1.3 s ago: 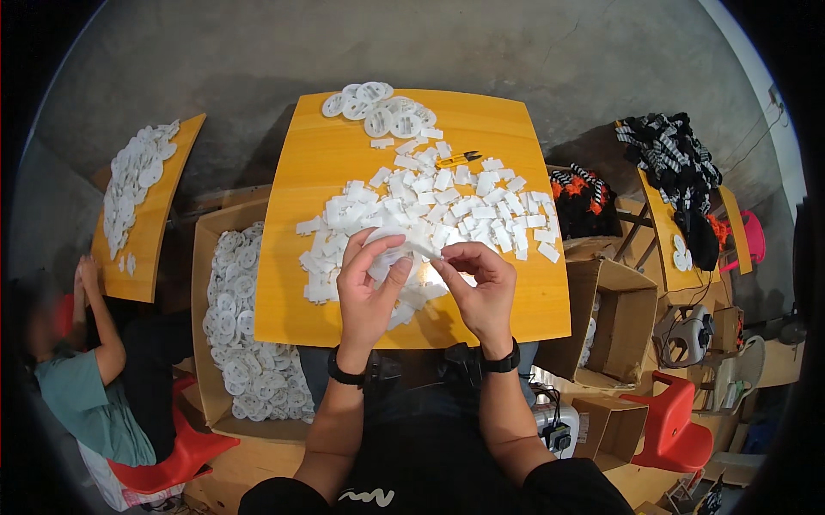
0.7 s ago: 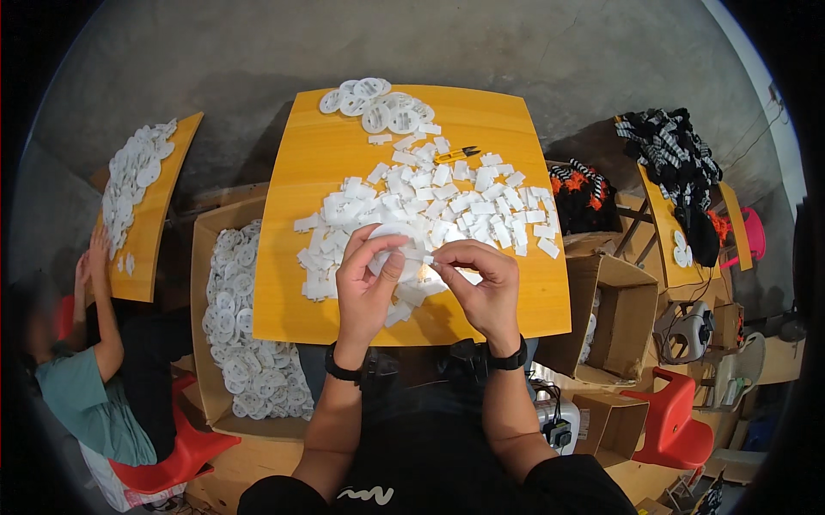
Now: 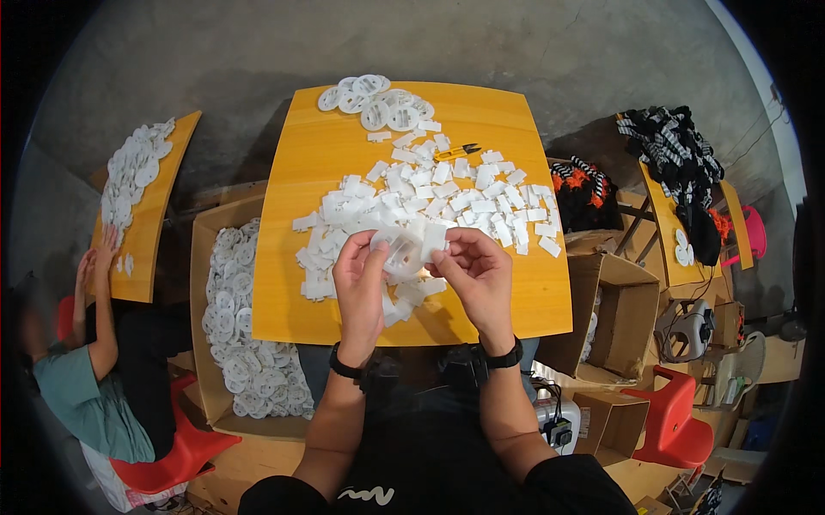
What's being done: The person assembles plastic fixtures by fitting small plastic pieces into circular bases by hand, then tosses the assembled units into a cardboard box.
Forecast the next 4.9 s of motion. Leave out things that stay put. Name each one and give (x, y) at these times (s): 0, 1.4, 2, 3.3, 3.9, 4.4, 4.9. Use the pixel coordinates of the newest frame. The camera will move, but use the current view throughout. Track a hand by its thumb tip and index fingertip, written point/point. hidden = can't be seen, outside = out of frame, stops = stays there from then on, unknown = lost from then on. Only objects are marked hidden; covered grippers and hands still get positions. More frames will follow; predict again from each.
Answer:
white round plastic base: (401, 250) (427, 243) (420, 240) (416, 261) (418, 267) (417, 267) (426, 255)
small white rectangular plastic piece: (434, 239) (429, 246) (421, 239) (420, 259) (421, 264) (419, 264) (428, 248)
left hand: (379, 244)/(378, 234) (410, 257)/(407, 246) (416, 258)/(401, 223) (416, 264)/(412, 252) (420, 271)/(417, 260) (419, 267)/(416, 257) (413, 263)/(412, 241)
right hand: (435, 258)/(440, 239) (442, 253)/(447, 242) (434, 261)/(433, 230) (431, 270)/(430, 249) (432, 275)/(433, 256) (435, 271)/(435, 256) (449, 255)/(449, 243)

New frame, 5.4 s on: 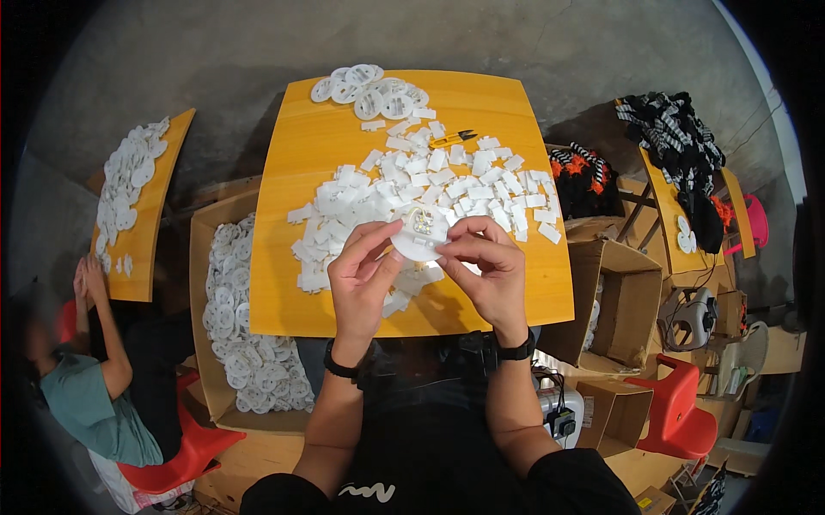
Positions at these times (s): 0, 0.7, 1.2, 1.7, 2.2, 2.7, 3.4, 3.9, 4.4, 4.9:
white round plastic base: (420, 233) (416, 244) (417, 242) (419, 240) (417, 243) (416, 244) (633, 297) hidden hidden hidden
white round plastic base: (367, 104) (367, 104) (367, 104) (367, 104) (367, 104) (367, 104) (367, 104) (367, 104) (376, 101) (393, 133)
left hand: (399, 252)/(400, 224) (404, 248)/(396, 224) (411, 254)/(398, 216) (424, 262)/(408, 210) (425, 263)/(406, 211) (411, 252)/(402, 211) (323, 231)/(329, 254) (372, 136)/(374, 131) (388, 111)/(356, 107) (367, 139)/(376, 132)
right hand: (441, 261)/(439, 246) (442, 252)/(445, 242) (435, 258)/(437, 236) (433, 258)/(438, 239) (433, 261)/(436, 240) (441, 255)/(436, 239) (644, 296)/(644, 299) (520, 252)/(525, 249) (478, 287)/(480, 287) (470, 228)/(471, 226)

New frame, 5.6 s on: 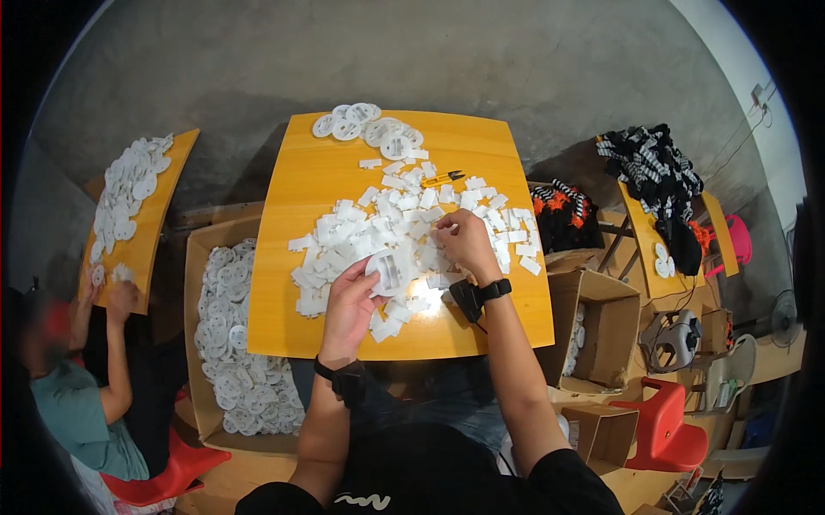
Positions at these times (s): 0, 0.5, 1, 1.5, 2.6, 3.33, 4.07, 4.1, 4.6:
white round plastic base: (388, 272) (385, 269) (383, 267) (392, 264) (404, 263) (408, 263) (415, 266) stops
small white rectangular plastic piece: hidden (423, 231) (429, 240) (427, 264) (409, 287) (424, 278) (414, 273) stops
right hand: (436, 232)/(441, 226) (415, 241)/(424, 226) (440, 247)/(435, 243) (431, 278)/(432, 264) (419, 300)/(422, 292) (435, 291)/(438, 279) stops

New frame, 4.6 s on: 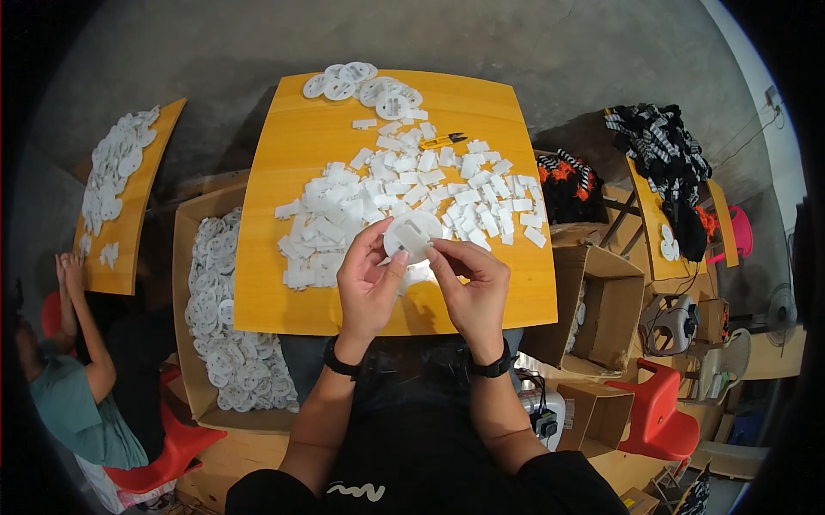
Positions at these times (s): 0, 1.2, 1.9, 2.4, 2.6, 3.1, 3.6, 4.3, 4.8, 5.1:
white round plastic base: (414, 237) (408, 245) (406, 255) (405, 262) (406, 263) (406, 260) (415, 253) (428, 243) (425, 252) (423, 253)
small white rectangular plastic piece: (414, 242) (422, 239) (410, 254) (410, 260) (411, 260) (410, 257) (416, 252) (430, 244) (428, 256) (426, 256)
left hand: (403, 253)/(390, 218) (400, 249)/(387, 230) (408, 267)/(399, 254) (408, 271)/(400, 264) (408, 270)/(398, 263) (410, 268)/(402, 260) (399, 258)/(395, 236) (399, 257)/(396, 236) (410, 261)/(407, 230) (414, 265)/(409, 230)
right hand: (432, 255)/(435, 244) (427, 260)/(433, 237) (425, 271)/(429, 258) (427, 276)/(434, 267) (429, 276)/(433, 268) (423, 273)/(430, 263) (437, 255)/(439, 240) (437, 259)/(439, 251) (442, 254)/(444, 239) (440, 252)/(441, 242)

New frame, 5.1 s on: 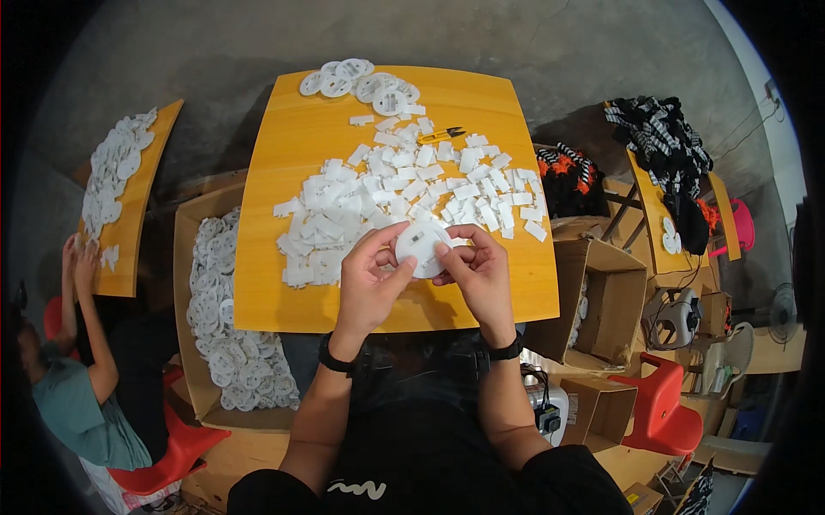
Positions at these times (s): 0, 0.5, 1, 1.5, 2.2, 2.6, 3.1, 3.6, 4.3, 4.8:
white round plastic base: (423, 248) (448, 241) (433, 250) (430, 254) (632, 274) hidden hidden hidden hidden hidden
small white rectangular plastic piece: (425, 251) (448, 246) (435, 254) (431, 258) hidden hidden hidden hidden hidden hidden
white round plastic base: (389, 100) (389, 100) (389, 100) (389, 100) (389, 100) (389, 100) (391, 104) (400, 122) (365, 208) (373, 207)
left hand: (413, 261)/(408, 225) (428, 263)/(421, 234) (420, 267)/(411, 240) (420, 266)/(412, 248) (323, 228)/(338, 226) (347, 201)/(354, 197) (382, 106)/(374, 113) (383, 122)/(384, 128) (349, 207)/(347, 203) (357, 204)/(359, 198)
right hand: (440, 248)/(441, 237) (465, 245)/(474, 237) (452, 258)/(462, 245) (448, 267)/(454, 240) (644, 279)/(645, 274) (604, 262)/(603, 266) (475, 232)/(476, 235) (471, 222)/(473, 224) (423, 223)/(426, 208) (402, 240)/(405, 224)

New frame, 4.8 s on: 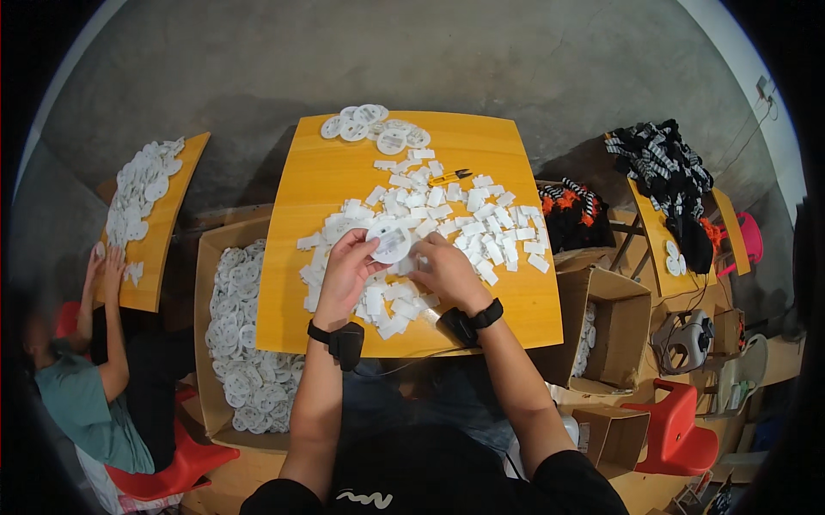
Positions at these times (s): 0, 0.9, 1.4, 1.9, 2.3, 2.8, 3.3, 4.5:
white round plastic base: (388, 242) (399, 256) (400, 260) (397, 263) (394, 262) (407, 254) (410, 258) (417, 268)
left hand: (374, 240)/(376, 235) (396, 270)/(389, 242) (396, 271)/(387, 243) (389, 264)/(389, 249) (383, 265)/(382, 252) (395, 269)/(392, 269) (400, 270)/(396, 263) (410, 276)/(406, 263)
right hand: (414, 274)/(417, 260) (423, 264)/(429, 250) (422, 266)/(425, 244) (424, 265)/(423, 250) (425, 271)/(427, 259) (422, 280)/(426, 261) (426, 268)/(434, 250) (426, 271)/(432, 263)

